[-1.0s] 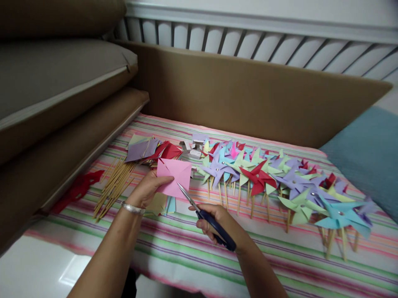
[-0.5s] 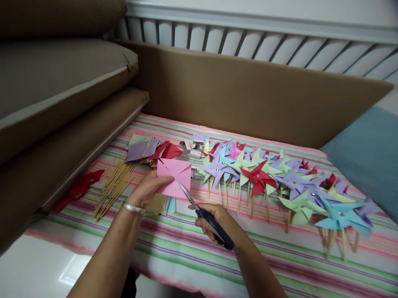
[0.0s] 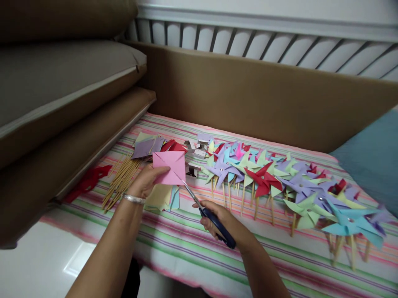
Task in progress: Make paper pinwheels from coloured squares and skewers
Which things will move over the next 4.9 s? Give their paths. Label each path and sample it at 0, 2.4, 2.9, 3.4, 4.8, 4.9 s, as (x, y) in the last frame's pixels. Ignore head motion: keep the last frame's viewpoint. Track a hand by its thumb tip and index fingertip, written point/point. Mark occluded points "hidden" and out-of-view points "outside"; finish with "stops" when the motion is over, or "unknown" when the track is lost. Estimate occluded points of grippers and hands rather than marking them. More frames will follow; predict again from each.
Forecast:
navy-handled scissors: (207, 213) (207, 203) (211, 201) (213, 203) (233, 190) (228, 195)
pink paper square: (169, 167) (164, 196) stops
lavender paper square: (146, 147) (146, 147) (151, 146) hidden (197, 179) (187, 174)
pale yellow paper square: hidden (134, 136) (146, 138) hidden (152, 158) (152, 158)
left hand: (172, 170)/(172, 165) (130, 139)/(130, 137) (162, 154)/(162, 158) unknown
right hand: (200, 217)/(195, 207) (204, 205)/(196, 194) (205, 204)/(199, 192) (204, 204)/(199, 191) (219, 191)/(227, 179) (215, 195)/(219, 180)

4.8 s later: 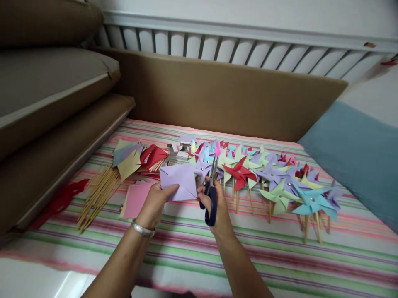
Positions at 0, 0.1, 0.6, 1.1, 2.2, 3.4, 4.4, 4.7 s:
navy-handled scissors: (211, 189) (207, 194) (188, 212) (187, 215) (186, 215) (206, 196) (190, 212) (190, 209)
lavender paper square: (178, 182) (168, 178) (156, 178) (156, 180) (157, 180) (171, 174) (166, 172) (167, 171)
left hand: (180, 185)/(180, 180) (172, 181)/(171, 177) (155, 180)/(157, 176) (154, 183)/(157, 178) (154, 182)/(157, 177) (171, 176)/(170, 171) (165, 173)/(163, 169) (167, 172)/(164, 169)
right hand: (198, 192)/(206, 178) (194, 197)/(199, 180) (179, 215)/(177, 207) (178, 222)/(174, 211) (176, 223)/(172, 210) (192, 196)/(195, 182) (180, 212)/(178, 207) (180, 210)/(178, 205)

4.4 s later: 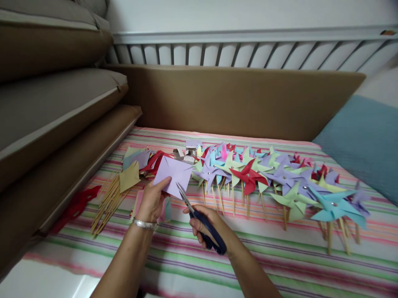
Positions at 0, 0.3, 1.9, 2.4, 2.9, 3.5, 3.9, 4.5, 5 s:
navy-handled scissors: (198, 217) (198, 214) hidden (221, 199) (212, 197) (202, 215) stops
lavender paper square: (173, 177) (174, 176) (161, 171) (192, 183) (192, 201) (175, 181) stops
left hand: (172, 178)/(170, 174) (173, 178)/(170, 174) (161, 175)/(158, 168) (192, 187)/(189, 177) (192, 196)/(191, 188) (173, 178)/(170, 175) (172, 177)/(169, 173) (174, 179)/(170, 174) (174, 179)/(170, 175)

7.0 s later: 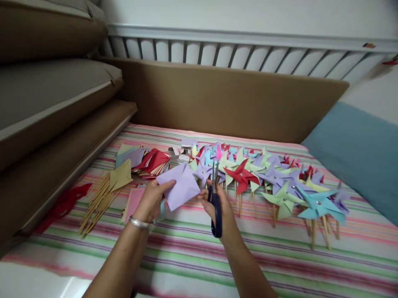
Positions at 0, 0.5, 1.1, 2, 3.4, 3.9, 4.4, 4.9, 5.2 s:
navy-handled scissors: (214, 199) (186, 220) (186, 219) (186, 217) (196, 226) (213, 233) (211, 232) (218, 218) (227, 209)
lavender paper square: (178, 186) (163, 174) (165, 174) (164, 173) (135, 206) (139, 206) stops
pale yellow paper square: (121, 175) (121, 175) (121, 175) (121, 175) (121, 175) (119, 179) (120, 170) (160, 164) (179, 171)
left hand: (177, 181)/(176, 177) (161, 172)/(158, 168) (163, 173)/(161, 170) (163, 174)/(161, 172) (132, 201)/(129, 198) (114, 200)/(110, 190) (126, 180)/(128, 176) (159, 173)/(162, 170) (177, 171)/(180, 165)
right hand: (199, 199)/(205, 182) (174, 217)/(173, 214) (175, 217)/(174, 214) (173, 218)/(174, 211) (187, 233)/(187, 221) (203, 240)/(199, 222) (200, 238)/(198, 221) (211, 215)/(208, 202) (222, 214)/(216, 196)

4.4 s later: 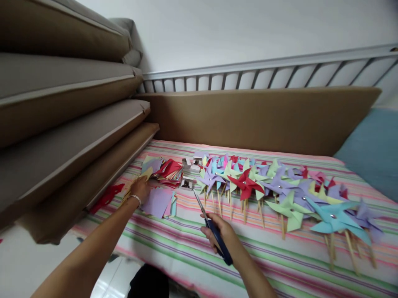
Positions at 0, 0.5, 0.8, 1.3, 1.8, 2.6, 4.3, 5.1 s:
navy-handled scissors: (210, 224) (215, 212) (222, 204) (201, 211) (203, 216) (205, 214) (202, 218) (233, 203)
pale yellow paper square: (145, 175) (173, 168) (189, 176) (186, 176) (191, 178) (192, 180) (184, 176) (211, 199)
left hand: (149, 182)/(150, 179) (170, 172)/(172, 171) (185, 174)/(187, 170) (183, 174)/(187, 171) (186, 175)/(192, 172) (190, 177)/(191, 172) (183, 175)/(181, 171) (204, 190)/(208, 191)
right hand: (200, 226)/(201, 216) (208, 207)/(209, 200) (216, 206)/(215, 195) (197, 210)/(194, 207) (196, 213)/(195, 210) (195, 211)/(195, 209) (197, 224)/(195, 211) (221, 201)/(228, 191)

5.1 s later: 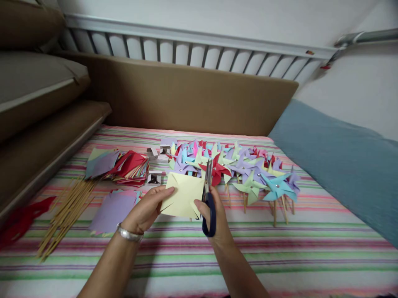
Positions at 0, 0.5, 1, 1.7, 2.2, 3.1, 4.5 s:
navy-handled scissors: (208, 197) (205, 196) (183, 216) (180, 218) (180, 217) (178, 219) (203, 196)
pale yellow paper square: (183, 195) (182, 188) (155, 175) (156, 176) (156, 176) (148, 173) (179, 185)
left hand: (175, 190)/(180, 190) (182, 190)/(182, 182) (155, 176)/(153, 168) (156, 177)/(154, 166) (157, 176)/(154, 167) (149, 174)/(146, 166) (178, 187)/(178, 181)
right hand: (195, 199)/(201, 184) (193, 195)/(201, 182) (174, 217)/(172, 210) (168, 221)/(169, 216) (167, 220)/(168, 213) (169, 227)/(167, 214) (190, 196)/(197, 182)

